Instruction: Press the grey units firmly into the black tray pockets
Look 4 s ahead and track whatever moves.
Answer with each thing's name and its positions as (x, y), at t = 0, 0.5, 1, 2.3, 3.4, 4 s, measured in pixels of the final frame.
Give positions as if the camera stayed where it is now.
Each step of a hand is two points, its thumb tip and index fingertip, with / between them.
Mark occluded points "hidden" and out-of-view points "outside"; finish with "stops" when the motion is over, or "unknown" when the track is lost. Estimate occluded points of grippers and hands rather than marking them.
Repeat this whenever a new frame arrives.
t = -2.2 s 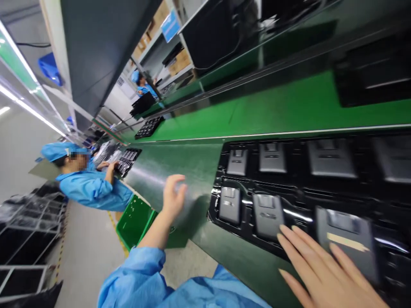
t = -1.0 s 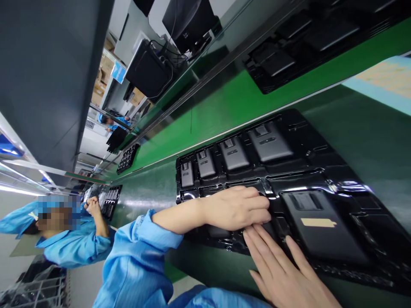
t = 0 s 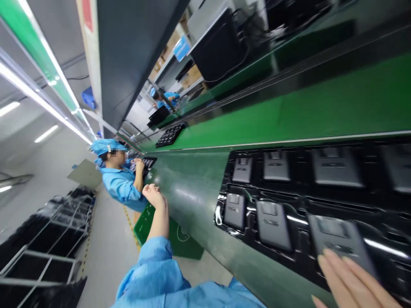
left hand: (153, 180)/(156, 180) (155, 182)/(156, 181) outside outside outside outside

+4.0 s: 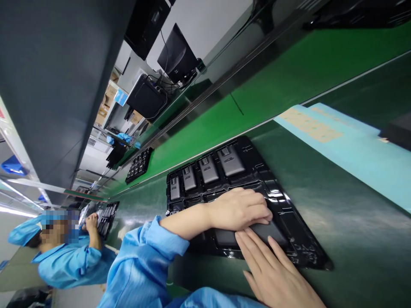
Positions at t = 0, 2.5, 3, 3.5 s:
black tray of grey units: (225, 188) (225, 188) (214, 184) (168, 208)
left hand: (272, 222)/(260, 218) (112, 260)/(114, 258) (164, 234)/(166, 226) (132, 225)/(135, 227)

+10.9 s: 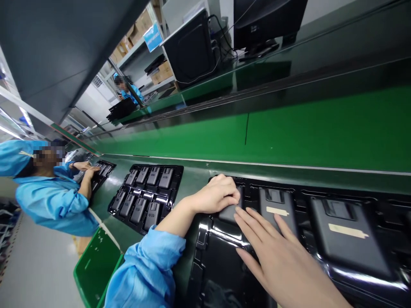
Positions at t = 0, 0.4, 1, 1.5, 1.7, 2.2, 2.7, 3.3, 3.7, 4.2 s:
left hand: (240, 201)/(233, 204) (240, 206)/(235, 205) (234, 202)/(226, 202) (238, 205)/(233, 203) (239, 205)/(231, 204) (234, 201)/(227, 202) (228, 201)/(226, 203) (218, 205)/(231, 203) (236, 205)/(234, 203) (239, 205)/(231, 205)

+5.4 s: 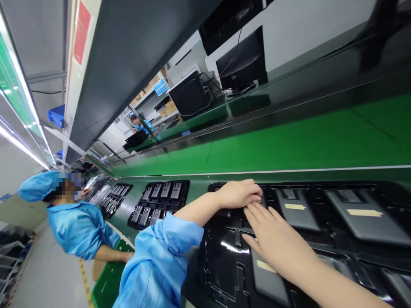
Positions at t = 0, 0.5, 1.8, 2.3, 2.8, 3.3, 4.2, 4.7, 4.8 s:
left hand: (259, 200)/(258, 200) (257, 203)/(259, 205) (256, 202)/(251, 203) (259, 206)/(251, 206) (240, 199)/(236, 201) (238, 214)/(236, 217) (278, 220)/(271, 227) unknown
right hand: (244, 227)/(241, 210) (249, 233)/(246, 213) (243, 229)/(246, 211) (246, 228)/(246, 212) (246, 230)/(245, 213) (257, 224)/(252, 205) (266, 242)/(270, 259) (329, 245)/(318, 238) (330, 231)/(318, 223)

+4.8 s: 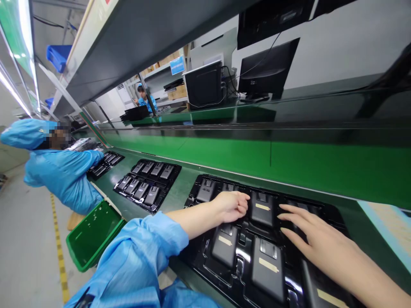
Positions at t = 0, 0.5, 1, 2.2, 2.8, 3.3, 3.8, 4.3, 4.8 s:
beige tape strip: (263, 207) hidden hidden hidden hidden hidden hidden (250, 198) hidden
left hand: (246, 199)/(246, 197) (269, 207)/(268, 208) (269, 211)/(267, 212) (275, 210)/(270, 213) (268, 207)/(264, 209) (271, 207)/(263, 209) (256, 201)/(249, 203) (242, 186)/(235, 188) (246, 198)/(245, 194)
right hand: (284, 223)/(277, 218) (270, 239)/(265, 217) (273, 236)/(266, 216) (274, 231)/(268, 217) (276, 233)/(267, 216) (282, 232)/(270, 215) (284, 225)/(269, 213) (278, 227)/(268, 212) (272, 228)/(268, 211)

